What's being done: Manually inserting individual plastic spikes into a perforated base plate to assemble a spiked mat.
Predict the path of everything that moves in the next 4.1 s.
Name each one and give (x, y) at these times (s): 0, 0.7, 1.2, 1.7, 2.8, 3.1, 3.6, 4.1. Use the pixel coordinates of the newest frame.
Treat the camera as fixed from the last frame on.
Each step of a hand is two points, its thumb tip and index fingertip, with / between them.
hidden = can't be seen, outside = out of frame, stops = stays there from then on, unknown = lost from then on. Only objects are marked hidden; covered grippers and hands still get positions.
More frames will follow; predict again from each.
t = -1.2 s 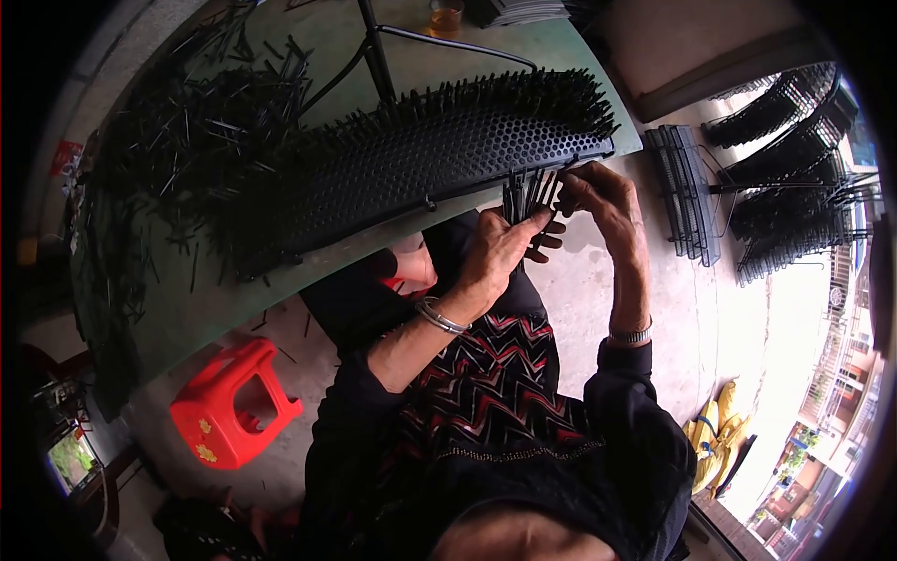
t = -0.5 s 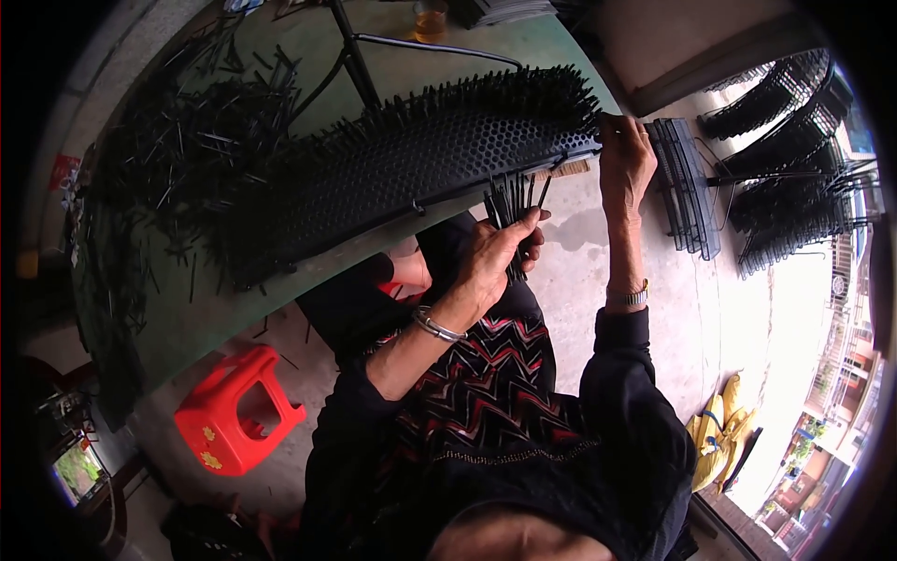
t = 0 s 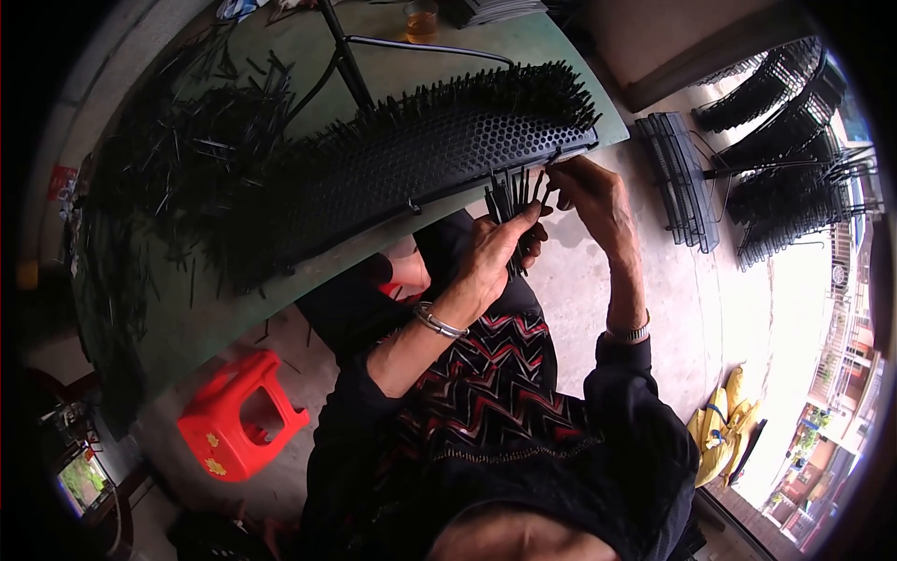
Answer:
bundle of black plastic spikes: (512, 201) (510, 199) (510, 199) (500, 195) (513, 202) (500, 196) (500, 192) (498, 188)
black plastic spike: (547, 189) (587, 119) hidden hidden hidden hidden hidden hidden
black plastic spike: hidden hidden (545, 189) (603, 120) hidden hidden hidden hidden
black plastic spike: hidden hidden hidden hidden (550, 186) (591, 129) hidden hidden
left hand: (538, 204)/(548, 214) (535, 201)/(546, 210) (539, 200)/(546, 208) (519, 191)/(529, 198) (545, 197)/(551, 206) (521, 181)/(534, 187) (514, 186)/(528, 187) (518, 179)/(532, 189)
right hand: (556, 173)/(553, 169) (596, 118)/(596, 110) (555, 176)/(551, 175) (627, 116)/(624, 109) (568, 168)/(561, 172) (613, 121)/(611, 111) (583, 106)/(581, 98) (550, 103)/(553, 91)

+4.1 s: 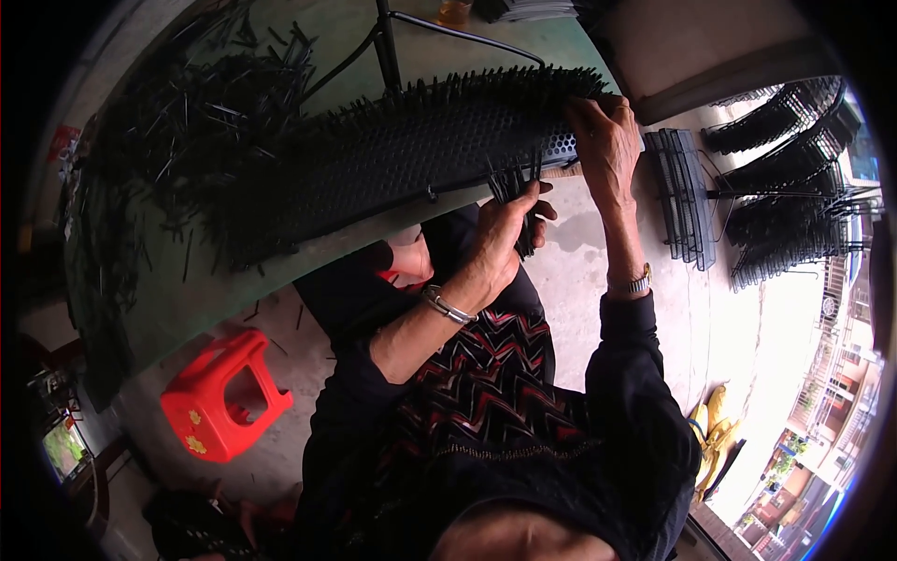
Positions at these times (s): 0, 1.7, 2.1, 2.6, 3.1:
black plastic spike: hidden hidden (546, 164) (566, 188) (613, 130)
left hand: (537, 181)/(548, 193) (533, 190)/(543, 197) (537, 189)/(546, 199) (541, 197)/(544, 209) (545, 199)/(553, 207)
right hand: (574, 110)/(578, 98) (609, 121)/(606, 112) (593, 123)/(591, 106) (602, 155)/(597, 156) (633, 129)/(634, 121)

